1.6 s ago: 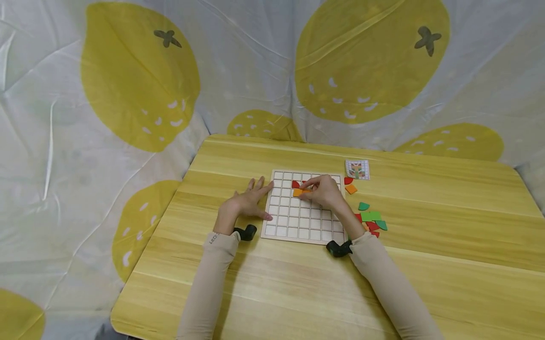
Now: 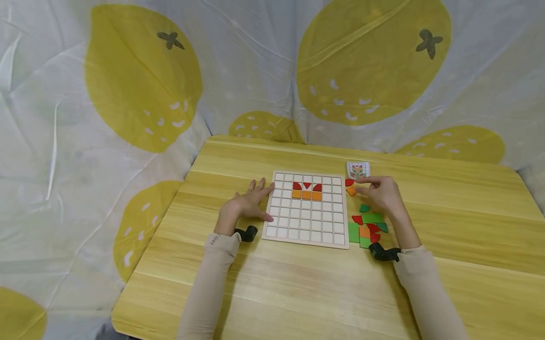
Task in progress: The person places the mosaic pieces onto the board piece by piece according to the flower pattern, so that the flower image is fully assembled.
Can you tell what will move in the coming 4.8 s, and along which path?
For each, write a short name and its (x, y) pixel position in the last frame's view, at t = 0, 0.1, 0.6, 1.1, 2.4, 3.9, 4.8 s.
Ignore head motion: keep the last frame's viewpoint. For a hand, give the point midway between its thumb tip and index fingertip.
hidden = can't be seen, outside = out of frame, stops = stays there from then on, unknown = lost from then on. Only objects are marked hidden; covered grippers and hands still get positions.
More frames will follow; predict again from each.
orange square tile: (351, 191) (351, 191) (350, 192) (353, 193) (308, 203) stops
right hand: (350, 187) (350, 190) (346, 194) (350, 196) (304, 205) (344, 185) (350, 194)

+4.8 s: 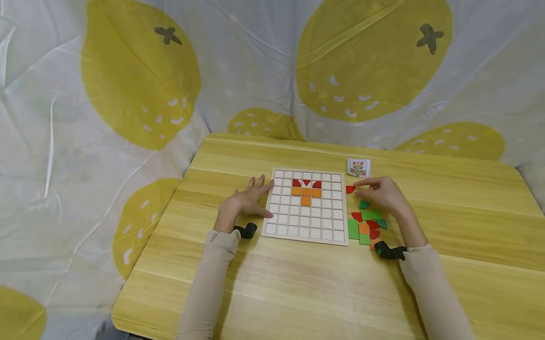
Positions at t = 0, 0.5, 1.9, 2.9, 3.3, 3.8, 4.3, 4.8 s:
teal quarter-circle tile: (364, 205) (363, 204) (360, 198) (367, 198) (367, 198) (347, 193) (316, 202) (316, 201)
right hand: (349, 191) (359, 205) (356, 200) (361, 200) (361, 200) (340, 196) (310, 204) (311, 203)

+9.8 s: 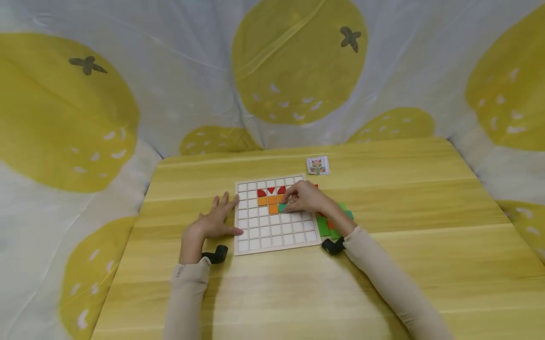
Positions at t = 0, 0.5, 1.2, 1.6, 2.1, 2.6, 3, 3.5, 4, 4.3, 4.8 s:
teal quarter-circle tile: (349, 214) (349, 214) (349, 214) (349, 214) (349, 214) (349, 214) (349, 214) (348, 218) (328, 204) (292, 204) (266, 213)
right hand: (278, 210) (275, 211) (275, 212) (274, 211) (295, 199) (326, 207) (349, 218) (346, 220) (326, 207) (290, 209) (262, 218)

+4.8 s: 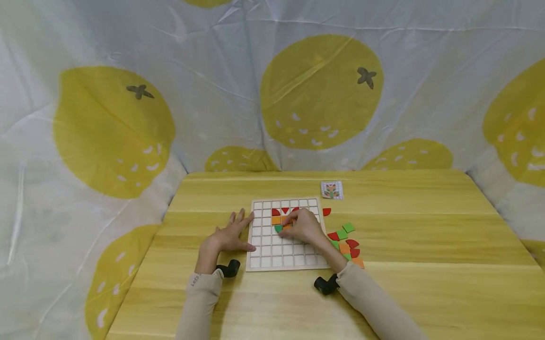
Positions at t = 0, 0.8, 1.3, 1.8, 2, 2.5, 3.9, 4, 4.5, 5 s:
light green square tile: (348, 228) (348, 228) (348, 228) (348, 228) (348, 228) (348, 228) (312, 228) (302, 231) (292, 238) (291, 240)
right hand: (275, 233) (272, 230) (273, 231) (302, 218) (324, 216) (341, 222) (306, 230) (297, 233) (287, 241) (287, 242)

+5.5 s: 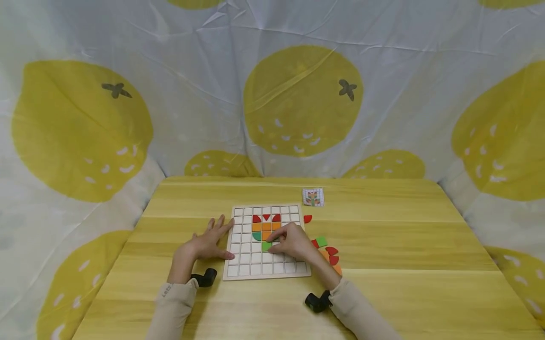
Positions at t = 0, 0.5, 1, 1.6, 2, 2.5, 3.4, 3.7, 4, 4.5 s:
red quarter-circle tile: (313, 242) (313, 242) (313, 242) (313, 240) (315, 240) (315, 237) (309, 233) (298, 235) (286, 240) (280, 245)
right hand: (261, 248) (279, 236) (315, 235) (310, 242) (312, 242) (310, 239) (305, 236) (293, 236) (281, 242) (276, 247)

